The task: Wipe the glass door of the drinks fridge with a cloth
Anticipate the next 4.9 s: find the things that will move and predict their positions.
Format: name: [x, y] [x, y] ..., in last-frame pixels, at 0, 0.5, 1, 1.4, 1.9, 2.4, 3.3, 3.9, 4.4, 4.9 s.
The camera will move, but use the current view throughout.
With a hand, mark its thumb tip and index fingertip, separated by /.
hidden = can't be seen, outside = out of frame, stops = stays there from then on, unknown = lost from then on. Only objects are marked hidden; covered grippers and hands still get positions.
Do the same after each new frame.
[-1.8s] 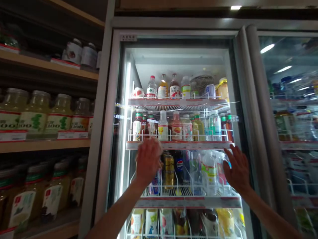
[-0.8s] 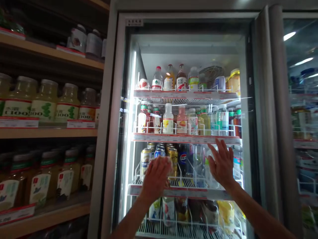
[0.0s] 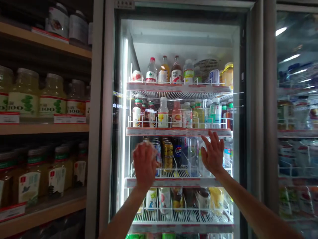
small beige cloth: [147, 150] [166, 131] [180, 127] [179, 126] [164, 106] [180, 117] [194, 115] [190, 123] [204, 120] [220, 118]
left hand: [154, 160]/[153, 148] [171, 140]/[176, 128] [178, 131]/[184, 119] [173, 129]/[181, 120] [176, 118]/[177, 105] [182, 124]/[184, 110] [160, 134]/[151, 119] [160, 134]/[151, 119] stops
right hand: [202, 147]/[202, 136] [204, 148]/[201, 137] [204, 148]/[202, 137] [204, 148]/[201, 138] [204, 148]/[202, 137] [201, 143]/[200, 131] [189, 129]/[187, 117] [187, 134]/[183, 123] unknown

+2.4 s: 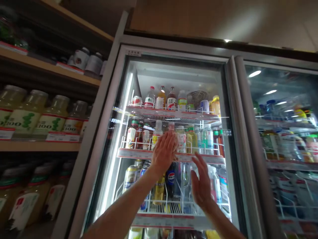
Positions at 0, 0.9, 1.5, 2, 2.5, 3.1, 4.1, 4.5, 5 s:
small beige cloth: [172, 141] [186, 140] [181, 147] [195, 146] [210, 145] [196, 157] [185, 168] [188, 177] [218, 167]
left hand: [174, 148]/[175, 135] [152, 157]/[143, 142] [151, 157]/[143, 142] [150, 158]/[144, 142] [149, 157]/[144, 142] [152, 168]/[148, 155] [152, 170]/[149, 156] [155, 180]/[153, 167] unknown
right hand: [191, 170]/[190, 157] [181, 153]/[179, 142] [179, 159]/[175, 147] unknown

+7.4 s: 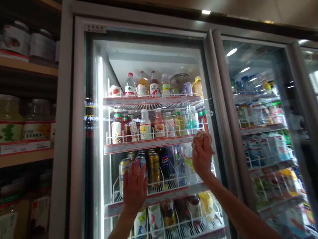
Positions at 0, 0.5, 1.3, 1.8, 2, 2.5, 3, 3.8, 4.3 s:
small beige cloth: [202, 140] [172, 170] [178, 168] [187, 143] [178, 161] [202, 145] [197, 143] [195, 142] [198, 143]
left hand: [145, 176]/[146, 165] [144, 188]/[146, 176] [142, 194]/[146, 181] [144, 196]/[146, 181] [145, 194]/[146, 179] [154, 183]/[154, 168] [153, 184]/[153, 170] [152, 173]/[156, 161] [155, 173]/[157, 160]
right hand: [193, 157]/[192, 144] [173, 180]/[164, 168] [179, 176]/[170, 165] [180, 161]/[176, 148] [181, 171]/[171, 161] [196, 159]/[191, 148] [194, 159]/[190, 147] [194, 146]/[193, 137] [193, 154]/[191, 144]

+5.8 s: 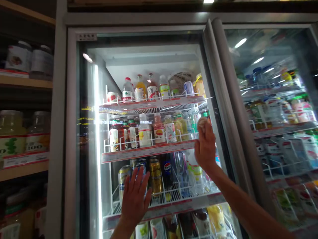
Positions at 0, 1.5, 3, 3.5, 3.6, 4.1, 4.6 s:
small beige cloth: [203, 125] [199, 128] [190, 158] [208, 142] [184, 157] [193, 153] [214, 140]
left hand: [149, 187]/[151, 174] [146, 179]/[143, 167] stops
right hand: [196, 146]/[199, 132] [197, 140]/[198, 127] [194, 165]/[187, 154] [201, 161]/[203, 148] [190, 167]/[185, 154] [193, 164]/[187, 153] [205, 156]/[209, 142]

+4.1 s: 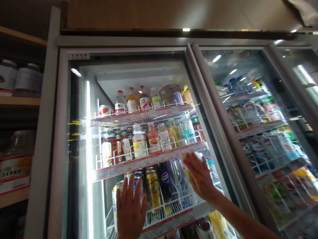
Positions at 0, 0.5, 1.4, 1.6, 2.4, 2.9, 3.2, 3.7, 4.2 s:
small beige cloth: [188, 158] [205, 143] [184, 152] [187, 158] [189, 144] [168, 183] [165, 167] [188, 143] [171, 172]
right hand: [189, 169]/[182, 158] [199, 160]/[201, 146] [187, 170]/[183, 156] [188, 173]/[182, 162] [187, 167]/[184, 153] [181, 187]/[169, 178] [176, 175]/[167, 164] [186, 163]/[182, 148] [183, 177]/[172, 167]

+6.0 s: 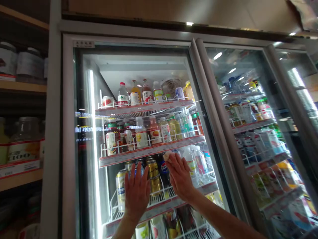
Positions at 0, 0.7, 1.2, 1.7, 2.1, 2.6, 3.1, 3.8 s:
small beige cloth: [168, 157] [134, 168] [111, 159] [103, 156] [118, 156] [109, 149] [125, 145] [99, 149]
left hand: [146, 180]/[148, 168] [134, 164]/[135, 155] [122, 160]/[121, 149] [117, 158]/[112, 148] [126, 162]/[127, 152] [122, 156]/[120, 143] [135, 158]/[133, 144] [121, 160]/[114, 147]
right hand: [171, 173]/[164, 161] [190, 150]/[190, 137] [191, 151]/[189, 140] stops

